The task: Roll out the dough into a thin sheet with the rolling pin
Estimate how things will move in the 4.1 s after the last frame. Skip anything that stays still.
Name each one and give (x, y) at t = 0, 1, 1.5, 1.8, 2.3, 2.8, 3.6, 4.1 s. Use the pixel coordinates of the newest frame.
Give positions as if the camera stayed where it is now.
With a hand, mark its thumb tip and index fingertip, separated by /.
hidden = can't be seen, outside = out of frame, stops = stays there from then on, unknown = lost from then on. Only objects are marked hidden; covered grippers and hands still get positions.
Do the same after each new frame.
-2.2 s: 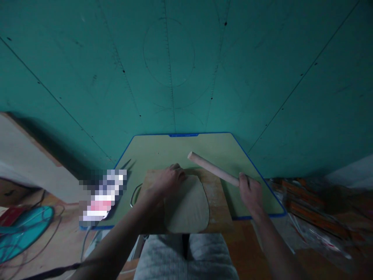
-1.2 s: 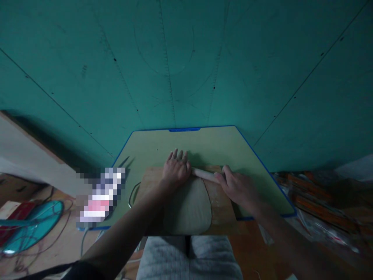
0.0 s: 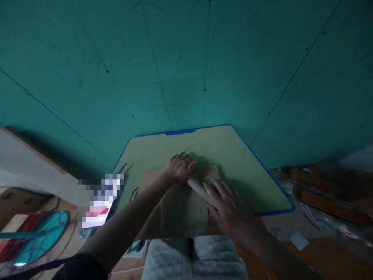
wooden rolling pin: (201, 191) (205, 193) (205, 192) (205, 193) (205, 191) (204, 191) (210, 182) (208, 187)
left hand: (195, 163)/(194, 158) (192, 162)/(195, 155) (194, 162)/(195, 158) (195, 162)/(195, 158) (195, 162)/(194, 158) (195, 162)/(195, 160) (199, 156)/(199, 152) (197, 163)/(196, 156)
right hand: (209, 202)/(203, 185) (207, 175)/(196, 174) (208, 174)/(207, 178) (216, 170)/(213, 172) (207, 175)/(206, 177) (280, 165)/(277, 163) (228, 188)/(233, 195) (223, 202)/(235, 208)

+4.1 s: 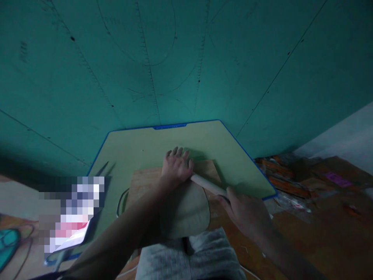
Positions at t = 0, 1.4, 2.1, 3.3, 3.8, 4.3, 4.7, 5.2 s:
wooden rolling pin: (203, 183) (212, 179) (223, 165) (220, 168) (220, 168) (215, 172) (194, 182) (180, 175)
left hand: (191, 159)/(189, 152) (173, 173)/(172, 161) (198, 183)/(194, 178) (193, 220)/(195, 199) (186, 214)/(188, 202) (150, 184)/(159, 171) (173, 178)/(173, 169) (167, 166)/(166, 162)
right hand: (219, 195)/(229, 199) (228, 191)/(232, 192) (234, 182)/(237, 186) (230, 183)/(238, 188) (230, 183)/(237, 188) (229, 186)/(233, 189) (214, 186)/(216, 184) (187, 183)/(187, 164)

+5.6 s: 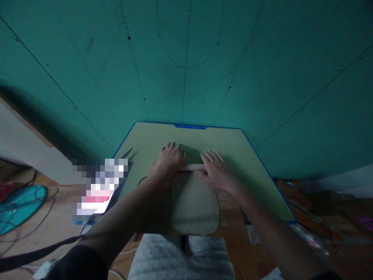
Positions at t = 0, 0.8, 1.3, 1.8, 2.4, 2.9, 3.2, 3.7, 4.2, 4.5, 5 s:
wooden rolling pin: (192, 167) (193, 166) (194, 174) (195, 166) (192, 177) (193, 167) (193, 168) (193, 167) (217, 154) (233, 157) (236, 159)
left hand: (185, 151)/(181, 151) (185, 151)/(180, 150) (183, 165)/(179, 166) (186, 151)/(182, 150) (185, 172)/(182, 167) (185, 157)/(182, 148) (186, 159)/(184, 151) (186, 158)/(184, 157) (175, 161)/(179, 155) (192, 174)/(192, 175) (208, 193)/(208, 181)
right hand: (196, 172)/(201, 155) (202, 168)/(200, 157) (206, 192)/(203, 169) (202, 169)/(201, 155) (207, 199)/(203, 173) (201, 176)/(200, 156) (202, 178)/(201, 158) (198, 173)/(200, 156) (224, 164)/(221, 162) (241, 171)/(235, 171) (243, 172)/(235, 172)

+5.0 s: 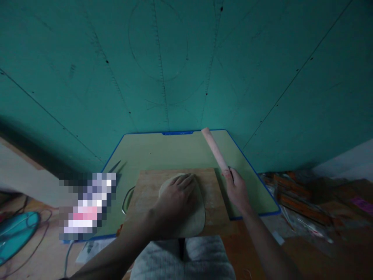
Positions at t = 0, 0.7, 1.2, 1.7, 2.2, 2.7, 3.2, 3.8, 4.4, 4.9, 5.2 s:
wooden rolling pin: (220, 159) (218, 160) (216, 160) (216, 161) (218, 161) (217, 160) (217, 161) (178, 196) (180, 185) (179, 195) (177, 192)
flat sheet of dough: (182, 206) (182, 205) (182, 206) (182, 207) (179, 202) (166, 188) (179, 208) (175, 209) stops
left hand: (195, 195)/(196, 183) (191, 227)/(195, 205) (164, 228)/(169, 207) (179, 236)/(181, 215) (203, 226)/(204, 223) (178, 180)/(169, 170) (184, 208)/(183, 192) (169, 194)/(163, 178) (170, 173)/(170, 161) (173, 200)/(168, 182) (177, 190)/(166, 171)
right hand: (226, 171)/(222, 172) (224, 171)/(221, 174) (223, 171)/(221, 172) (222, 172)/(221, 173) (224, 171)/(221, 173) (224, 172)/(221, 173) (224, 172)/(221, 174) (191, 198)/(188, 191) (188, 184)/(185, 172) (185, 198)/(190, 177) (180, 195)/(184, 168)

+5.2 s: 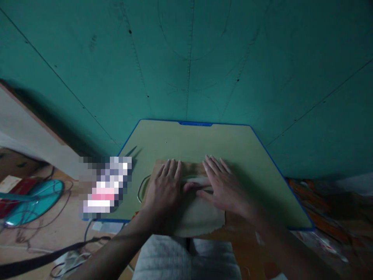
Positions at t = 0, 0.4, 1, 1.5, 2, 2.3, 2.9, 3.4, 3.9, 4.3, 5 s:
wooden rolling pin: (193, 187) (194, 179) (194, 189) (195, 172) (199, 191) (203, 183) (200, 190) (209, 188) (199, 191) (211, 188) (211, 189)
left hand: (193, 184)/(182, 163) (189, 173)/(182, 158) (196, 186)/(187, 162) (189, 163)/(188, 152) (203, 193)/(194, 165) (204, 171)/(202, 153) (195, 176)/(199, 161) (208, 166)/(214, 152) (203, 171)/(212, 160) (213, 170)/(221, 161) (208, 177)/(209, 171)
right hand: (196, 190)/(202, 162) (196, 181)/(199, 163) (199, 193)/(203, 168) (198, 174)/(200, 160) (207, 209)/(210, 184) (210, 195)/(211, 174) (205, 213)/(205, 187) (217, 205)/(213, 181) (200, 222)/(195, 193) (208, 220)/(201, 196) (231, 213)/(219, 190)

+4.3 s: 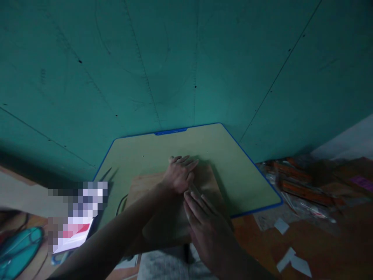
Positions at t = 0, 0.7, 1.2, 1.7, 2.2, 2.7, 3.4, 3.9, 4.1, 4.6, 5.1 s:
wooden rolling pin: (191, 191) (191, 192) (168, 203) (160, 193) (165, 194) (168, 183) (172, 206) (157, 215) (144, 218) (166, 214) (149, 223)
left hand: (192, 173)/(199, 162) (186, 181)/(188, 175) (157, 223)/(160, 198) (159, 197)/(156, 181) (166, 202)/(154, 184) (156, 173)/(154, 167) (167, 238)/(171, 210) (160, 260)/(173, 234) (142, 263)/(157, 237) (179, 260)/(182, 238) (146, 269)/(156, 240)
right hand: (191, 224)/(181, 202) (212, 211)/(198, 192) (179, 208)/(175, 184) (163, 185)/(162, 167) (177, 202)/(172, 181) (173, 180)/(170, 166) (166, 180)/(161, 173) unknown

